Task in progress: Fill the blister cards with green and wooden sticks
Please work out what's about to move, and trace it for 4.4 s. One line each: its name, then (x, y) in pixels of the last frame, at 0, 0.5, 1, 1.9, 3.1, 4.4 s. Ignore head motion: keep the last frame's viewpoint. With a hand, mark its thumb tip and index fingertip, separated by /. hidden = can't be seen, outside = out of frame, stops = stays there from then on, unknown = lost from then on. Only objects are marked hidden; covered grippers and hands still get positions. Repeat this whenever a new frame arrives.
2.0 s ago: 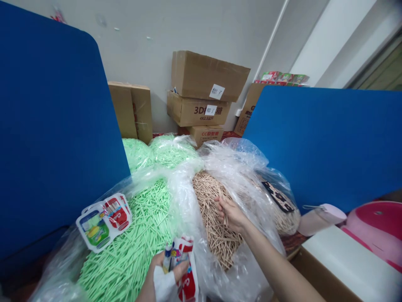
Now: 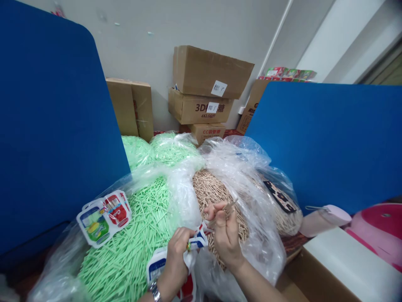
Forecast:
green and red printed blister card: (197, 239) (192, 238) (201, 224) (196, 227) (151, 274) (136, 242)
bunch of wooden sticks: (225, 212) (202, 223) hidden hidden hidden hidden
bunch of green sticks: hidden hidden hidden hidden (158, 222) (159, 201)
left hand: (198, 243)/(199, 243) (201, 238)/(203, 233) (208, 223)/(207, 231) (202, 221)/(202, 228) (148, 295)/outside (139, 254)/(135, 265)
right hand: (221, 210)/(214, 211) (217, 219)/(215, 196) (206, 207)/(196, 199) (212, 208)/(206, 194) (152, 229)/(160, 222) (157, 201)/(151, 200)

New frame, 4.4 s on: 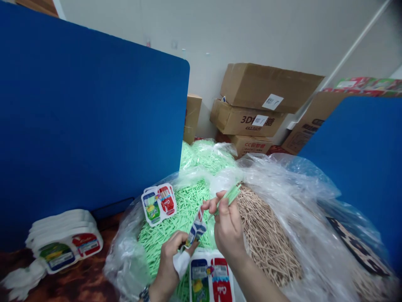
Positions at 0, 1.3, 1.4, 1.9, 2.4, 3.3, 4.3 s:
green and red printed blister card: (197, 230) (190, 230) (192, 229) (185, 231) (158, 206) stops
green and red printed blister card: (211, 280) (211, 280) (211, 280) (211, 280) (210, 280) (205, 257) (199, 253)
bunch of green sticks: (227, 200) (187, 224) (186, 223) hidden hidden hidden hidden
left hand: (194, 242)/(191, 250) (190, 230)/(192, 231) (190, 230)/(193, 229) (181, 226)/(181, 219) (157, 203)/(151, 199) (204, 271)/(183, 220) (200, 230)/(202, 228)
right hand: (225, 199)/(217, 197) (204, 213)/(201, 195) (204, 213)/(201, 199) (193, 217)/(192, 212) (217, 257)/(214, 247) (220, 250)/(216, 249) (211, 256)/(201, 237)

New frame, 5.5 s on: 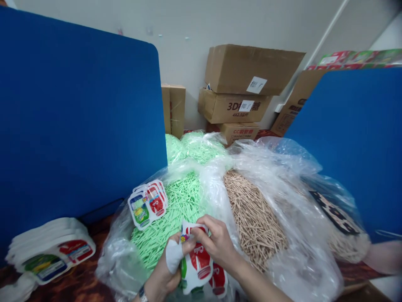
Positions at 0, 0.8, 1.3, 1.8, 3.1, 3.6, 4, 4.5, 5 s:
green and red printed blister card: (195, 256) (193, 245) (200, 243) (201, 240) (231, 240) (243, 234) (242, 231) (244, 225) (237, 229)
bunch of wooden sticks: hidden hidden (262, 219) hidden (270, 209) (277, 211) (281, 207) (252, 216) hidden
left hand: (197, 242)/(196, 234) (199, 244)/(196, 242) (205, 243)/(201, 240) (205, 241)/(202, 240) (237, 239)/(232, 242) (252, 243)/(247, 240) (249, 243)/(241, 242) (247, 228)/(246, 233) unknown
right hand: (193, 228)/(195, 233) (260, 209)/(259, 209) (262, 224)/(263, 220) unknown

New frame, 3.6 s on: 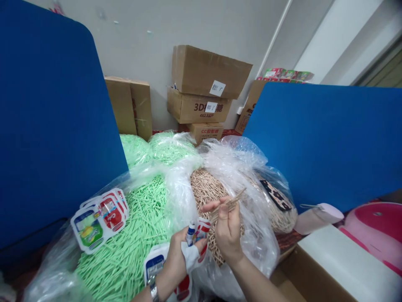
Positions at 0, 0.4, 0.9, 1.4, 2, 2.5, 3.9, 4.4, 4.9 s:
green and red printed blister card: (198, 236) (198, 232) (198, 226) (190, 232) (179, 241) (144, 257) (133, 266) (131, 259) (129, 247)
bunch of wooden sticks: (227, 206) (230, 202) (208, 215) hidden hidden hidden hidden hidden hidden
bunch of green sticks: hidden hidden hidden hidden hidden hidden (149, 217) (148, 203) (135, 218)
left hand: (209, 241)/(206, 240) (207, 242)/(201, 243) (205, 227)/(204, 233) unknown
right hand: (223, 206)/(220, 204) (226, 203)/(221, 201) (218, 213)/(216, 195) (215, 212)/(213, 195) (191, 220)/(188, 212) (149, 248)/(161, 255) (142, 218)/(146, 222) (145, 197)/(147, 195) (134, 216)/(131, 213)

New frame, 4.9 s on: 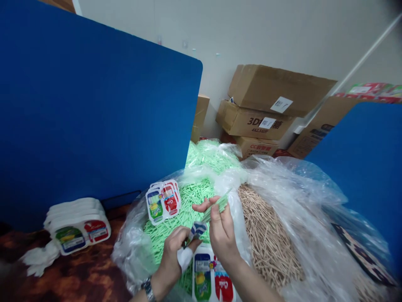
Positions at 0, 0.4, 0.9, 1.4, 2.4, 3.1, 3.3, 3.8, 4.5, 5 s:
green and red printed blister card: (198, 230) (197, 228) (185, 218) (180, 220) (188, 232) (166, 208) (162, 205) stops
green and red printed blister card: (213, 276) (213, 276) (213, 276) (213, 276) (213, 276) (213, 276) (213, 276) (227, 254) (204, 246) (212, 251)
bunch of green sticks: (215, 207) (204, 219) hidden hidden hidden hidden hidden hidden hidden hidden
left hand: (196, 239)/(191, 248) (196, 236)/(194, 245) (185, 230)/(184, 231) (178, 231)/(178, 232) (186, 242)/(187, 241) (165, 210)/(165, 211) (162, 204)/(158, 205) (185, 238)/(175, 215) (213, 252)/(212, 247) (224, 256)/(218, 260)
right hand: (216, 206)/(210, 202) (202, 221)/(203, 203) (213, 208)/(208, 197) (195, 226)/(192, 219) (207, 226)/(195, 221) (208, 237)/(202, 226) (221, 262)/(222, 248) (226, 230)/(226, 235) (218, 229)/(215, 237) (230, 240)/(224, 239)

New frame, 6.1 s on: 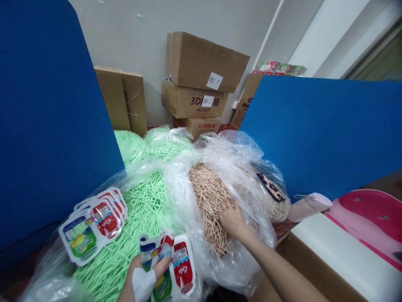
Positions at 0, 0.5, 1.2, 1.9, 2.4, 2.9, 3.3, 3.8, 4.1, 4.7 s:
green and red printed blister card: (157, 253) (161, 252) (171, 254) (198, 226) (194, 232) (204, 226) (209, 222) (205, 221) (206, 217) (205, 211)
bunch of wooden sticks: hidden hidden (223, 202) (235, 190) (226, 200) (239, 191) (233, 199) (220, 205) (216, 207) (212, 204)
left hand: (170, 254)/(170, 254) (172, 253)/(173, 251) (180, 251)/(181, 253) (204, 233)/(202, 236) (199, 238)/(196, 243) (207, 232)/(202, 239) (206, 229)/(209, 232) (202, 227)/(206, 232) (206, 222)/(207, 228) (211, 216)/(210, 219)
right hand: (225, 214)/(220, 211) (224, 200)/(222, 207) (220, 204)/(219, 206) (227, 190)/(223, 192) (222, 197)/(220, 199) (236, 187)/(231, 187) (228, 197)/(220, 197) (218, 205)/(211, 199) (222, 201)/(212, 192) (220, 205)/(214, 189)

